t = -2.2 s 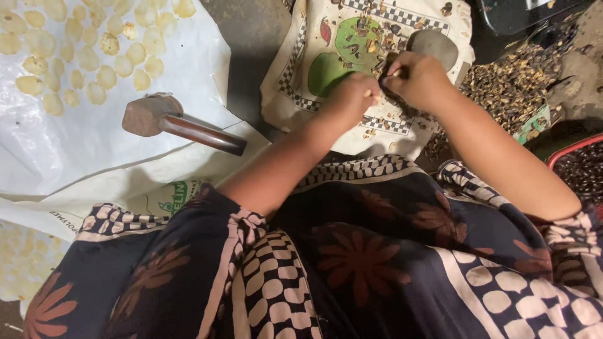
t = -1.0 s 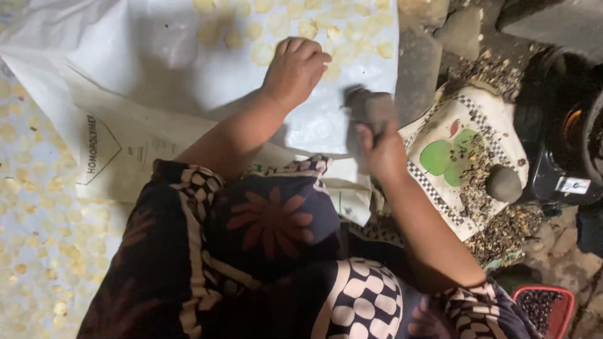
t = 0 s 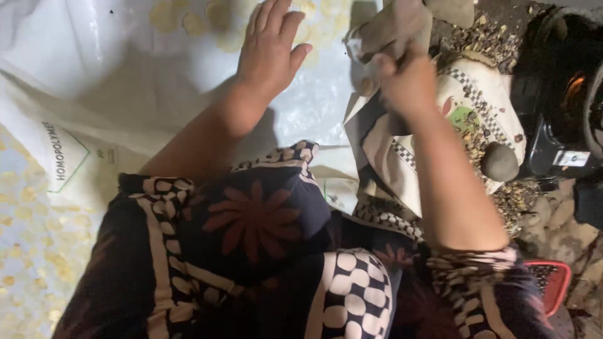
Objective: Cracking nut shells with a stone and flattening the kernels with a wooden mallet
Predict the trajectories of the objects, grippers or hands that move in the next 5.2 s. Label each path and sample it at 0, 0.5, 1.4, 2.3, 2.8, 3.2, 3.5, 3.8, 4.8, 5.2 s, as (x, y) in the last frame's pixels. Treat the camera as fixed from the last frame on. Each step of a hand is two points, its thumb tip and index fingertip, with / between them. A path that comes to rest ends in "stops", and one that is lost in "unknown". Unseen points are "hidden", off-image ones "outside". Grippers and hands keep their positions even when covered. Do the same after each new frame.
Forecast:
square-headed mallet: (394, 40) (420, 25) (359, 60) (350, 64) (462, 63) (340, 74) (338, 75) (380, 40) (354, 46) (300, 95)
left hand: (309, 45)/(300, 20) (353, 107)/(366, 102) (303, 52)/(307, 25) (283, 51)/(287, 47) (319, 72)/(320, 67) (266, 75)/(263, 58) (266, 77)/(259, 70) (296, 84)/(290, 86) (264, 81)/(255, 76) (240, 76)/(239, 77)
right hand: (377, 57)/(388, 52) (401, 40)/(411, 42) (358, 75)/(382, 57) (345, 78)/(363, 79) (422, 90)/(413, 100) (338, 93)/(351, 83) (329, 92)/(349, 81) (359, 62)/(373, 69) (329, 85)/(345, 83) (290, 118)/(314, 105)

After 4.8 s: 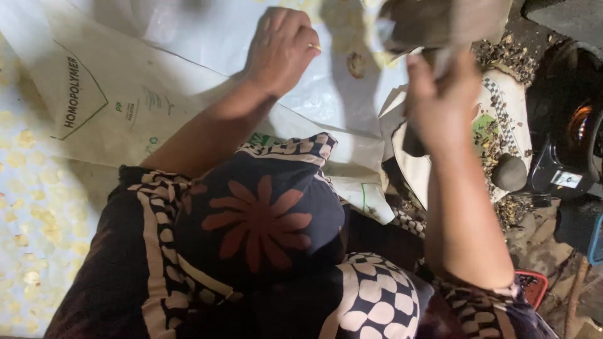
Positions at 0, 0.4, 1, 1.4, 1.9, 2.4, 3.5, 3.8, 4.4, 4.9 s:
square-headed mallet: (443, 28) (351, 77) (354, 56) (492, 32) (369, 7) (409, 3) outside (266, 30) (259, 19) (237, 16)
left hand: (323, 55)/(316, 48) (301, 46)/(299, 46) (295, 48)/(289, 39) (306, 49)/(300, 43) (270, 51)/(264, 33) (279, 45)/(278, 21) (251, 37)/(244, 33) (214, 59)/(206, 45) (211, 30)/(206, 4) (182, 48)/(169, 10)
right hand: (413, 62)/(428, 63) (340, 97)/(364, 89) (348, 77)/(362, 76) (476, 88)/(457, 47) (344, 46)/(367, 53) (360, 38)/(376, 73) outside (269, 59)/(292, 51) (266, 50)/(280, 52) (242, 41)/(264, 35)

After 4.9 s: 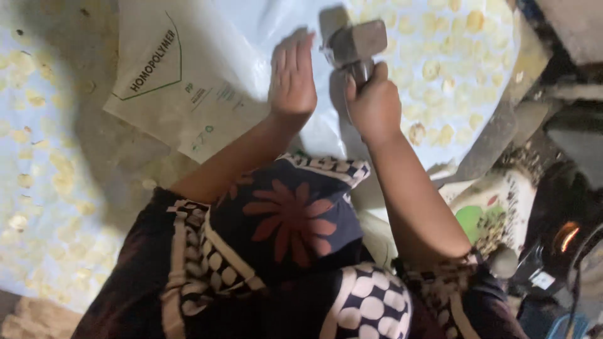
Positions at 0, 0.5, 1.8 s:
square-headed mallet: (358, 49) (362, 44) outside
left hand: (304, 60)/(311, 25) (303, 67)/(319, 39) (451, 142)/(476, 141)
right hand: (353, 72)/(373, 73) (355, 78)/(374, 79) (555, 220)/(572, 230)

